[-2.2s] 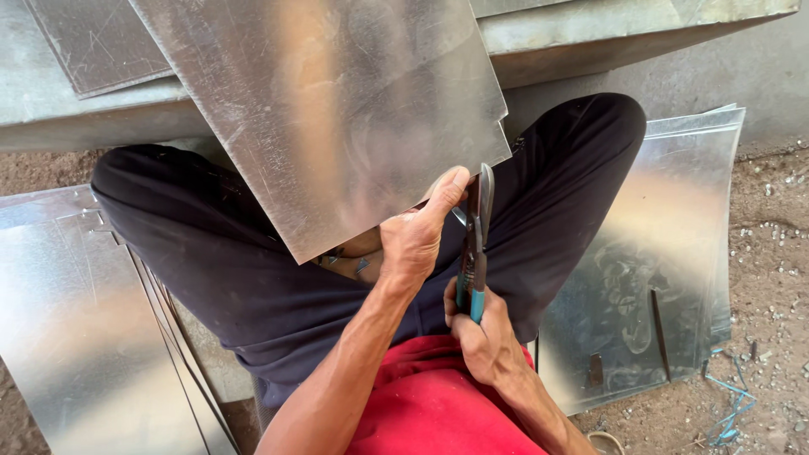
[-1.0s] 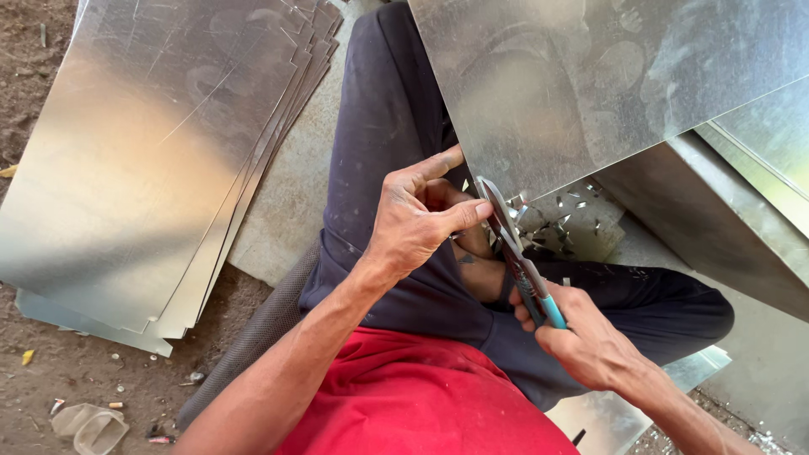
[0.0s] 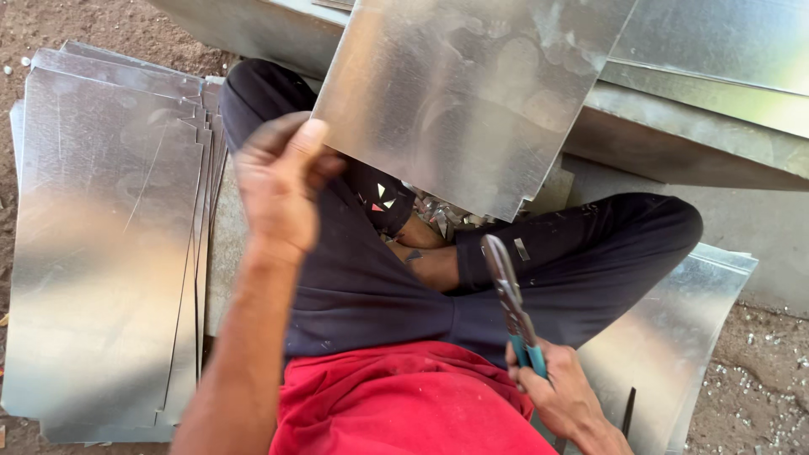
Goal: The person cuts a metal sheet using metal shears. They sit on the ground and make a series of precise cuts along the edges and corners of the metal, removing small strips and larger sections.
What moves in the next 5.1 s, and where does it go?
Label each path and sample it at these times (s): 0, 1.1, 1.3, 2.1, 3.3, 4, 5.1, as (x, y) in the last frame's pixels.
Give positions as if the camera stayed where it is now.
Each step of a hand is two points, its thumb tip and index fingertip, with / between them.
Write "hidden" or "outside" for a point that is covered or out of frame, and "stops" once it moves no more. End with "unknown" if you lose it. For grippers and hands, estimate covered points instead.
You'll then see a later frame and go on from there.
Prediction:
metal shears with teal handles: (512, 307) (492, 289) (485, 292) (462, 242) (497, 293) (494, 265) (552, 263)
smudged rectangular metal sheet: (468, 88) (594, 29) (623, 3) (536, 57) (497, 59) (555, 96) (438, 75)
left hand: (345, 124)/(341, 121) (494, 49)/(480, 113) (586, 201)/(584, 208) (370, 195)/(361, 180) (468, 175)/(469, 175) (463, 187)/(470, 179) (565, 187)/(561, 179)
right hand: (522, 370)/(514, 368) (504, 351)/(498, 343) (494, 353)/(488, 346) (502, 308)/(476, 275) (510, 363)/(501, 352) (489, 336)/(479, 320) (528, 329)/(516, 304)

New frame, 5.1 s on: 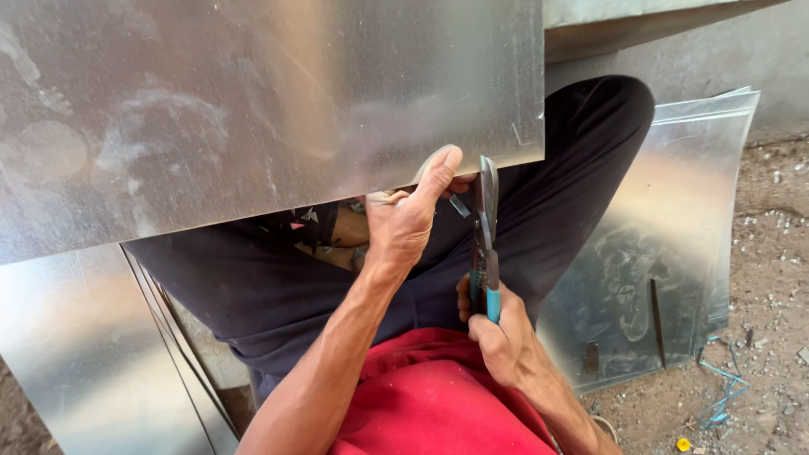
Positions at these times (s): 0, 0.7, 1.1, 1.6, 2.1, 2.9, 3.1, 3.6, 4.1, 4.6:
metal shears with teal handles: (485, 240) (463, 304) (399, 269) (402, 266) (396, 263) (506, 285) (506, 271) (508, 235) (490, 284) (481, 246)
smudged rectangular metal sheet: (259, 107) (282, 112) (260, 111) (259, 114) (250, 115) (235, 79) (214, 75) (282, 101) (221, 80) (217, 89)
left hand: (454, 163)/(453, 152) (282, 195)/(282, 195) (290, 261)/(292, 252) (288, 266)/(293, 263) (295, 272)/(294, 269) (346, 191)/(353, 183) (448, 183)/(447, 174) (499, 183)/(493, 167) (437, 180)/(427, 164) (453, 186)/(446, 173)
right hand: (476, 322)/(462, 296) (489, 367)/(464, 330) (443, 354)/(409, 294) (432, 333)/(432, 323) (428, 326)/(427, 316) (501, 355)/(491, 343) (491, 346)/(470, 309) (488, 311)/(474, 295) (484, 357)/(458, 320) (483, 321)/(467, 298)

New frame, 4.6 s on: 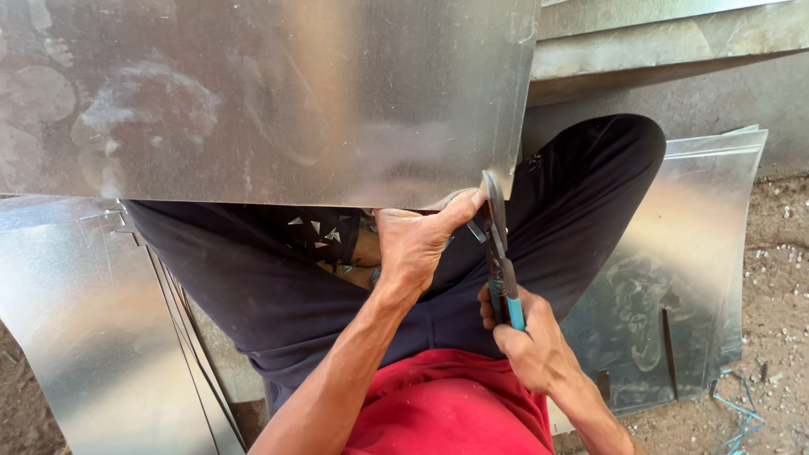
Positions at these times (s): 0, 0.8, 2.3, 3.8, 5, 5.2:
metal shears with teal handles: (501, 257) (538, 302) (482, 310) (467, 220) (386, 263) (411, 242)
smudged rectangular metal sheet: (253, 101) (254, 74) (346, 54) (234, 79) (155, 339) (155, 339)
left hand: (477, 197)/(470, 184) (471, 179)/(465, 170) (319, 244)/(323, 235) (20, 273)/(96, 289) outside (327, 41)/outside
right hand: (502, 332)/(485, 308) (541, 368)/(526, 359) (526, 376)/(497, 344) (483, 277)/(473, 284) (420, 335)/(400, 326) (444, 314)/(425, 305)

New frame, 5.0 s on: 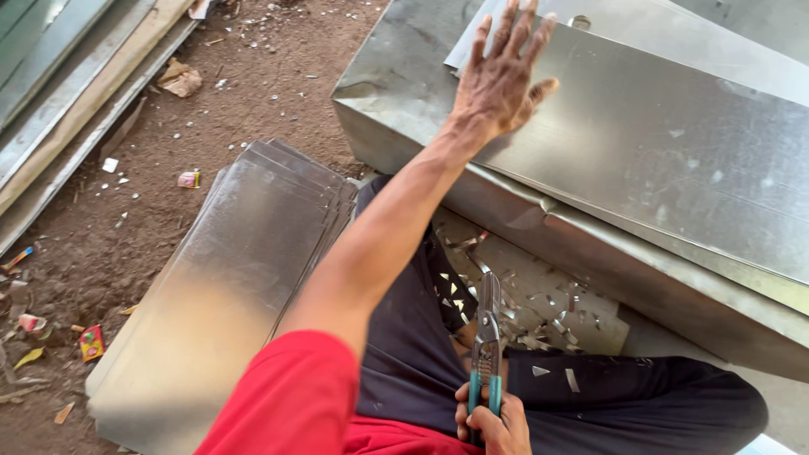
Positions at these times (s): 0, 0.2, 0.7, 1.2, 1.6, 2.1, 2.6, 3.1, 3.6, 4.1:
metal shears with teal handles: (487, 344) (512, 344) (549, 363) (520, 364) (522, 367) (566, 395) (580, 407) (577, 405) (587, 388) (560, 419)
scratched rectangular metal sheet: (670, 145) (696, 153) (672, 158) (622, 219) (610, 231) (527, 227) (527, 255) (516, 259) (527, 252) (562, 207)
left hand: (557, 94)/(550, 29) (596, 197)/(599, 139) (484, 173)/(476, 186) (489, 278)/(490, 271) (500, 260)/(499, 263) (516, 271)/(528, 292) (584, 328)/(588, 327) (580, 331)/(587, 329) (573, 336)/(581, 336) (508, 266)/(498, 255)
right hand: (476, 418)/(461, 400) (503, 417)/(489, 399) (528, 427)/(518, 414) (509, 440)/(495, 407) (513, 422)/(506, 410) outside/(542, 428) outside/(535, 415) (537, 449)/(530, 425) (541, 427)/(533, 409) outside

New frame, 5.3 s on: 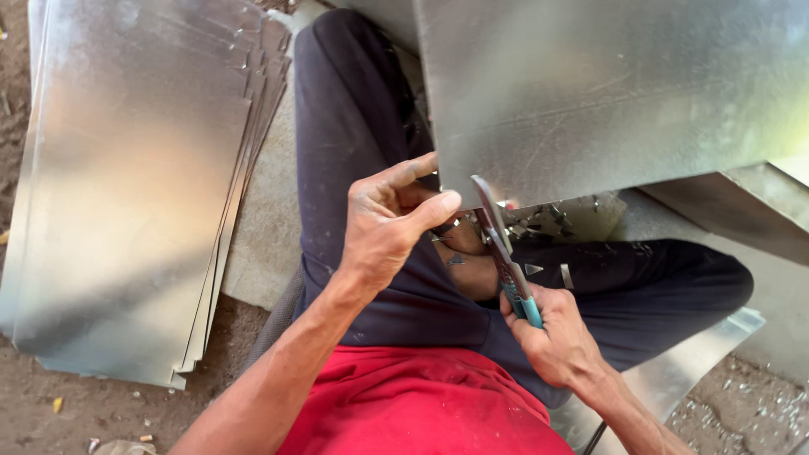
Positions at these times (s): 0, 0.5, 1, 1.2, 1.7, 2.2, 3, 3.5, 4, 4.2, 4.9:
metal shears with teal handles: (507, 257) (540, 283) (539, 281) (538, 298) (549, 319) (539, 315) (566, 325) (563, 306) (560, 311) (558, 311) (492, 290)
scratched rectangular metal sheet: (613, 88) (625, 124) (627, 131) (617, 121) (629, 103) (631, 81) (564, 114) (564, 130) (548, 131) (574, 139) (618, 145)
left hand: (456, 201)/(453, 156) (548, 228)/(546, 195) (545, 235)/(545, 213) (534, 232)/(537, 194) (535, 226)/(547, 197) (516, 205)/(521, 188) (580, 246)/(576, 242) (582, 248)/(581, 241) (575, 246)/(568, 235) (553, 239)/(545, 223) (467, 236)/(446, 219)
right hand: (520, 320)/(513, 315) (531, 361)/(514, 311) (526, 345)/(520, 340) (533, 373)/(518, 356) (532, 377)/(516, 361) (526, 371)/(509, 357) (541, 384)/(522, 348) (537, 363)/(522, 351) (538, 370)/(525, 356) (535, 367)/(521, 356) (509, 361)/(492, 337)

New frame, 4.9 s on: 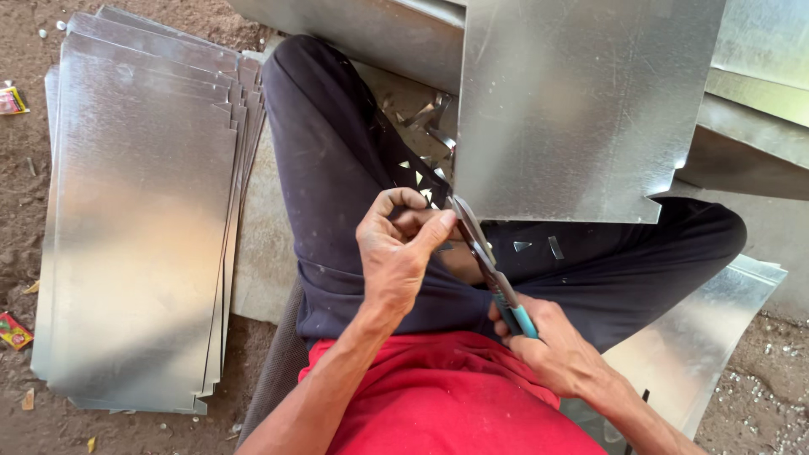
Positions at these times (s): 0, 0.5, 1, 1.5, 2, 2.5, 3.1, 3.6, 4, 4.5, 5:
metal shears with teal handles: (492, 272) (507, 290) (514, 275) (498, 244) (507, 220) (549, 287) (553, 271) (551, 254) (550, 252) (580, 290) (576, 277)
scratched rectangular metal sheet: (582, 101) (620, 10) (692, 10) (624, 39) (593, 54) (645, 47) (632, 89) (633, 96) (642, 111) (482, 60) (494, 77)
left hand: (448, 214)/(426, 201) (510, 62)/(498, 118) (401, 76)/(399, 78) (409, 176)/(409, 158) (412, 178)/(370, 173) (425, 13)/(414, 94) (498, 179)/(504, 169) (503, 179)/(508, 176) (537, 77)/(501, 131) (607, 192)/(600, 187) (611, 202)/(603, 192)
right hand: (514, 341)/(497, 320) (515, 347)/(512, 341) (518, 338)/(509, 336) (528, 321)/(500, 290) (549, 272)/(547, 270) (566, 355)/(562, 352) (567, 348)/(540, 320) (573, 321)/(556, 303) (570, 315)/(567, 314) (556, 355)/(535, 328) (550, 331)/(536, 325)

